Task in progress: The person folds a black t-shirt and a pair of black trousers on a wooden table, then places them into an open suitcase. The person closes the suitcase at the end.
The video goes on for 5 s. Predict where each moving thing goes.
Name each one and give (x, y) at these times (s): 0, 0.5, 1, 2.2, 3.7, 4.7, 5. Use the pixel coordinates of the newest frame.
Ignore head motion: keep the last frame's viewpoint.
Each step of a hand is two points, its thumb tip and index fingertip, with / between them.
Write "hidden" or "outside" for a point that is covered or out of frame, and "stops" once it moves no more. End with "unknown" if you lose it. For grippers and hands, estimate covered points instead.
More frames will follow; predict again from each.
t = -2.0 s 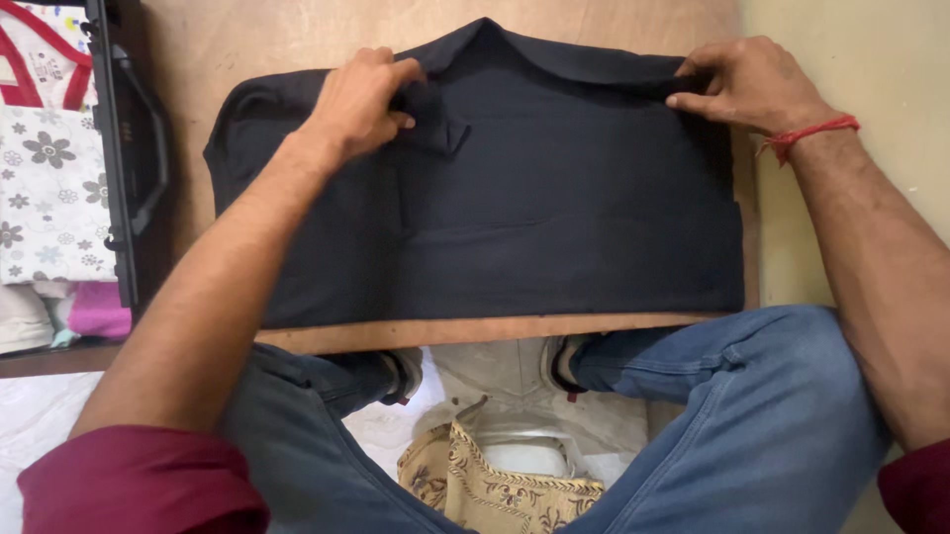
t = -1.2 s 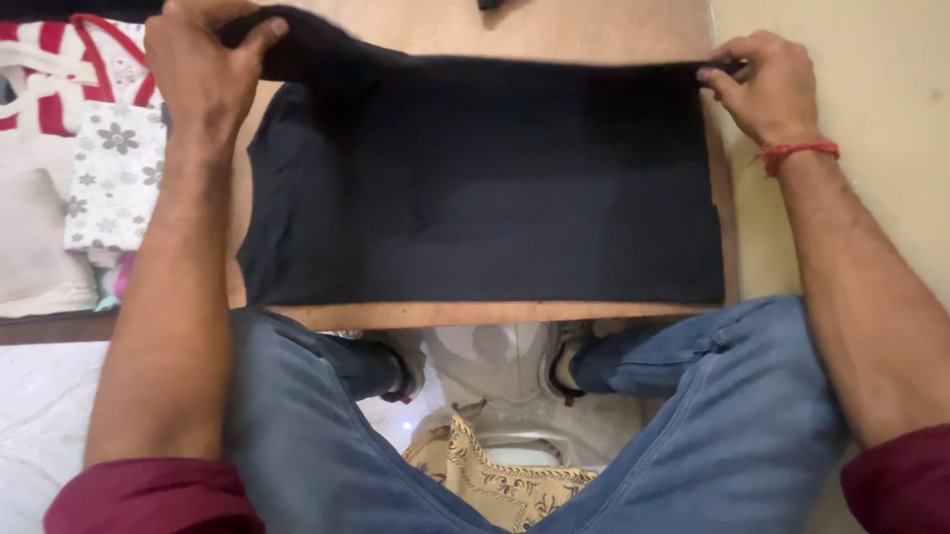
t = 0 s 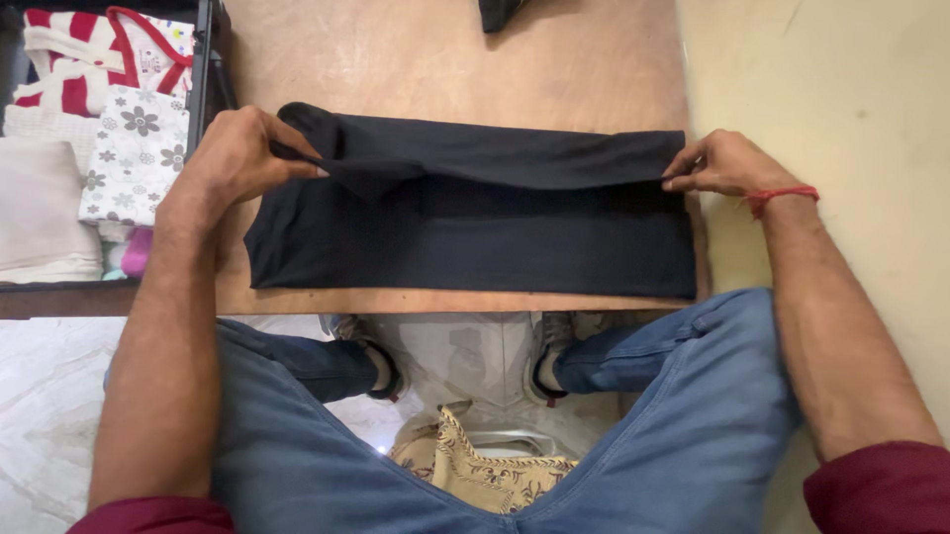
left hand: (314, 179)/(313, 153) (326, 200)/(318, 178) (332, 204)/(320, 190) (347, 247)/(344, 230) (355, 166)/(342, 130) (414, 214)/(396, 163) (412, 179)/(406, 135)
right hand: (672, 191)/(671, 178) (671, 208)/(669, 195) (682, 213)/(672, 204) (399, 245)/(406, 232) (427, 185)/(438, 171) (518, 227)/(557, 191) (493, 189)/(521, 149)

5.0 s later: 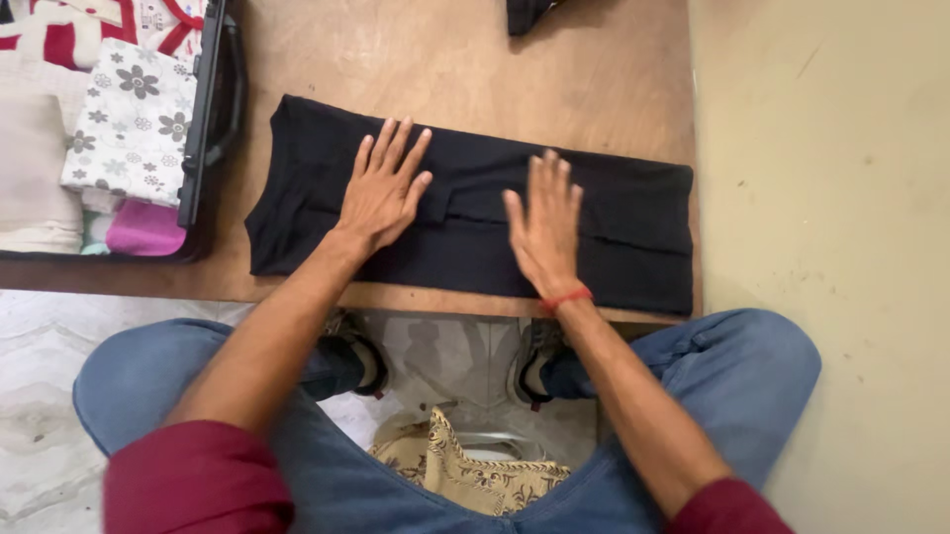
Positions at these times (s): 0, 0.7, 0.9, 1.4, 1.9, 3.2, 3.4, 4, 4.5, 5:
right hand: (509, 198)/(539, 160) (504, 177)/(527, 138) (559, 178)/(586, 145) (597, 175)/(629, 146) (595, 159)/(630, 134) (551, 177)/(585, 144) (614, 170)/(651, 146) (558, 187)/(599, 162) (632, 188)/(681, 176) (550, 220)/(591, 193)

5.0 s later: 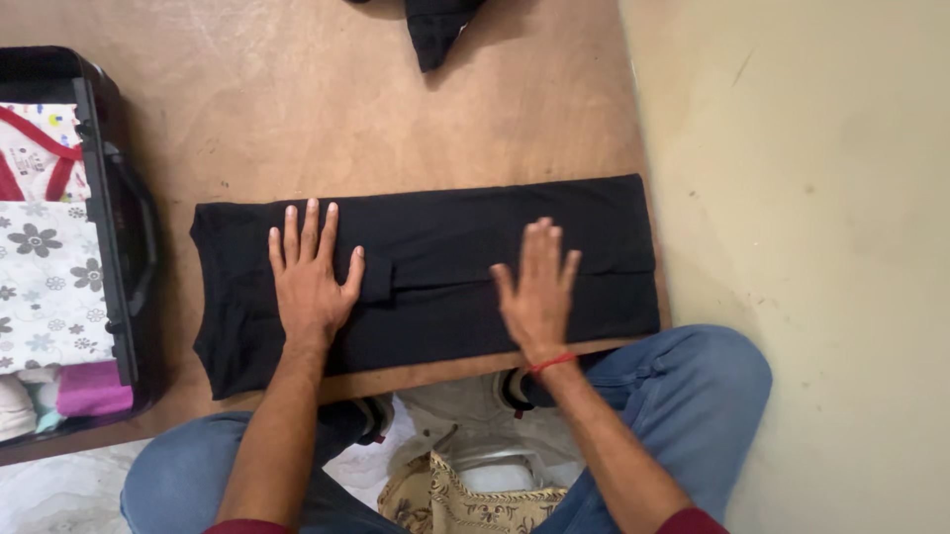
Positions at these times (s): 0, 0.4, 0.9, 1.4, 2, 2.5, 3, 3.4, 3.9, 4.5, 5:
black printed t-shirt: (425, 277) (425, 277) (433, 274) (430, 277) (370, 295) (367, 292) (366, 294) (351, 301) (339, 288) (343, 280) (334, 286)
left hand: (358, 249)/(332, 205) (359, 248)/(331, 204) (357, 251)/(326, 205) (359, 254)/(330, 210) (450, 211)/(450, 216) (443, 228)/(433, 216) (446, 255)/(431, 241) (417, 226)/(407, 210) (260, 208)/(267, 194) (255, 209)/(254, 196) (328, 221)/(337, 206)
right hand: (497, 266)/(536, 225) (603, 243)/(658, 233) (628, 238)/(672, 248) (628, 239)/(656, 232) (446, 281)/(452, 234) (457, 356)/(472, 326) (449, 375)/(450, 353) (389, 381)/(389, 355) (226, 384)/(222, 354) (349, 317)/(359, 288) (421, 284)/(437, 267)

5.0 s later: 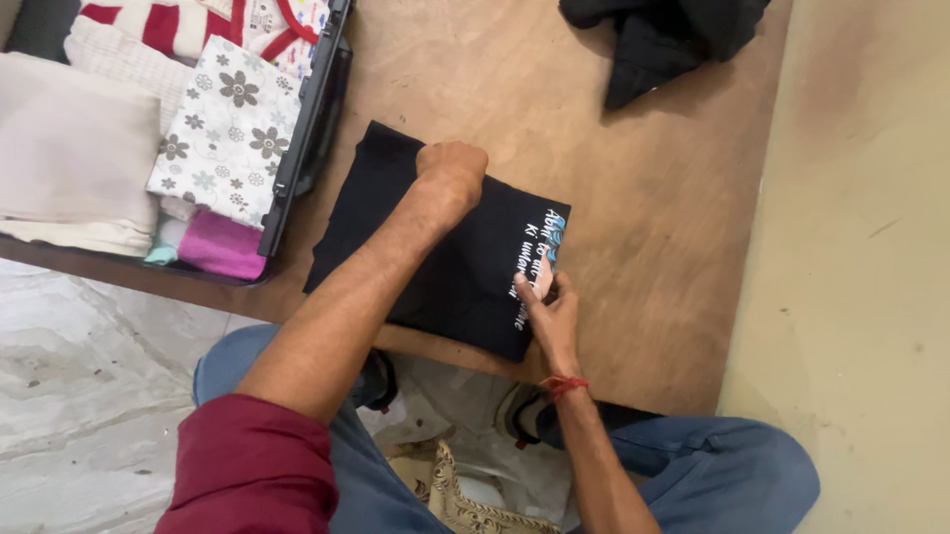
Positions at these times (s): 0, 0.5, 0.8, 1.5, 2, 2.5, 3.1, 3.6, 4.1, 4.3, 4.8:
black printed t-shirt: (441, 245) (518, 261) (546, 225) (559, 219) (546, 259) stops
left hand: (461, 186)/(471, 177) (465, 185)/(475, 175) (473, 208)/(476, 190) (476, 234)/(476, 227) (514, 288)/(512, 280) (539, 328)/(529, 254) (512, 296)/(493, 233) (517, 294)/(495, 231) (518, 294)/(499, 231) (525, 272)/(509, 219) (540, 216)/(548, 167)
right hand: (519, 278)/(529, 270) (601, 243)/(611, 213) (645, 178)/(673, 148) (512, 246)/(546, 203) (525, 303)/(538, 249) (557, 293)/(592, 251) (512, 296)/(529, 245) (557, 250)/(600, 212) (562, 240)/(605, 205) (561, 229)/(598, 193) (548, 200)/(574, 162)

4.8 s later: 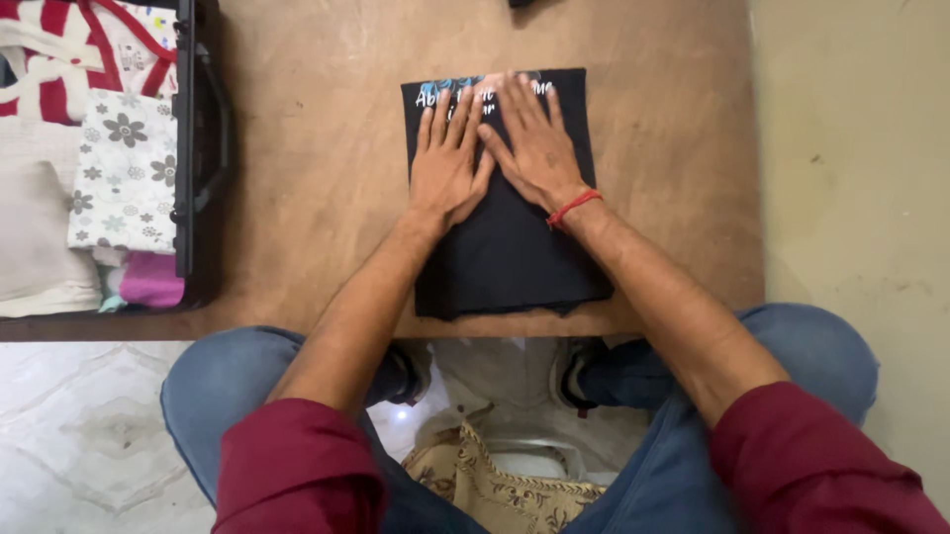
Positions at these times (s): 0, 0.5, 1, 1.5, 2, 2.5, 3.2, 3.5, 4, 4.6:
black printed t-shirt: (505, 194) (505, 194) (505, 194) (505, 194) (505, 194) (505, 194) (505, 194) (505, 194) (505, 194) (493, 177)
left hand: (487, 152)/(473, 96) (461, 130)/(424, 85) (477, 121)/(465, 74) (424, 105)/(382, 63) (472, 126)/(458, 78) (457, 138)/(425, 87) (441, 190)/(402, 143) (495, 218)/(474, 163) (455, 226)/(418, 172) (403, 100)/(391, 48)
right hand: (481, 131)/(500, 79) (532, 102)/(580, 60) (486, 116)/(509, 70) (525, 87)/(568, 43) (482, 123)/(510, 70) (529, 127)/(572, 75) (552, 186)/(599, 134) (485, 231)/(519, 165) (537, 217)/(584, 164) (556, 83)/(564, 29)

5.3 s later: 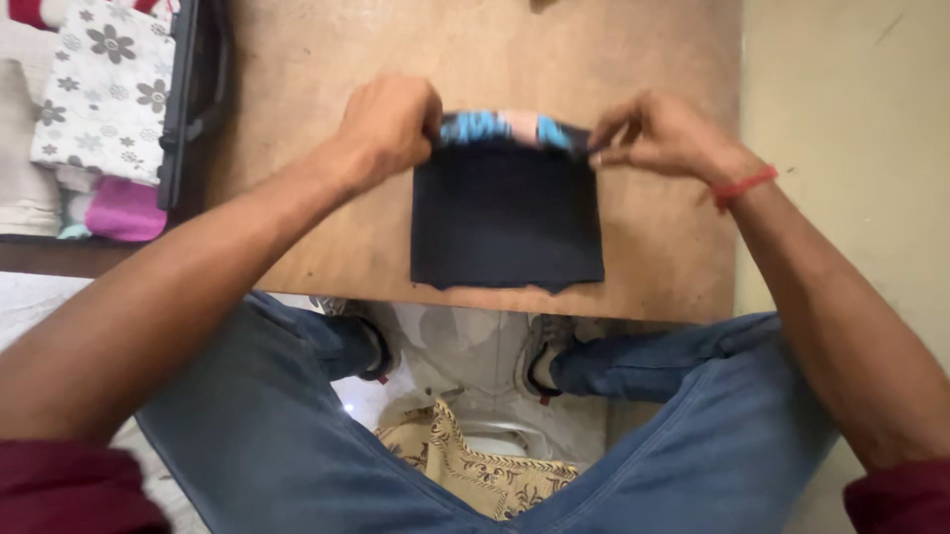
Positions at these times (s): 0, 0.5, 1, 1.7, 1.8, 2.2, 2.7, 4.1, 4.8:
black printed t-shirt: (508, 193) (544, 99) outside (496, 140) (497, 152) (508, 166) stops
left hand: (415, 141)/(429, 132) outside unknown
right hand: (595, 161)/(592, 148) outside (668, 0)/outside (588, 251)/(580, 236) (588, 270)/(580, 255) (537, 191)/(532, 158) (519, 190)/(537, 129) (565, 105)/(597, 51) (503, 187)/(508, 132)

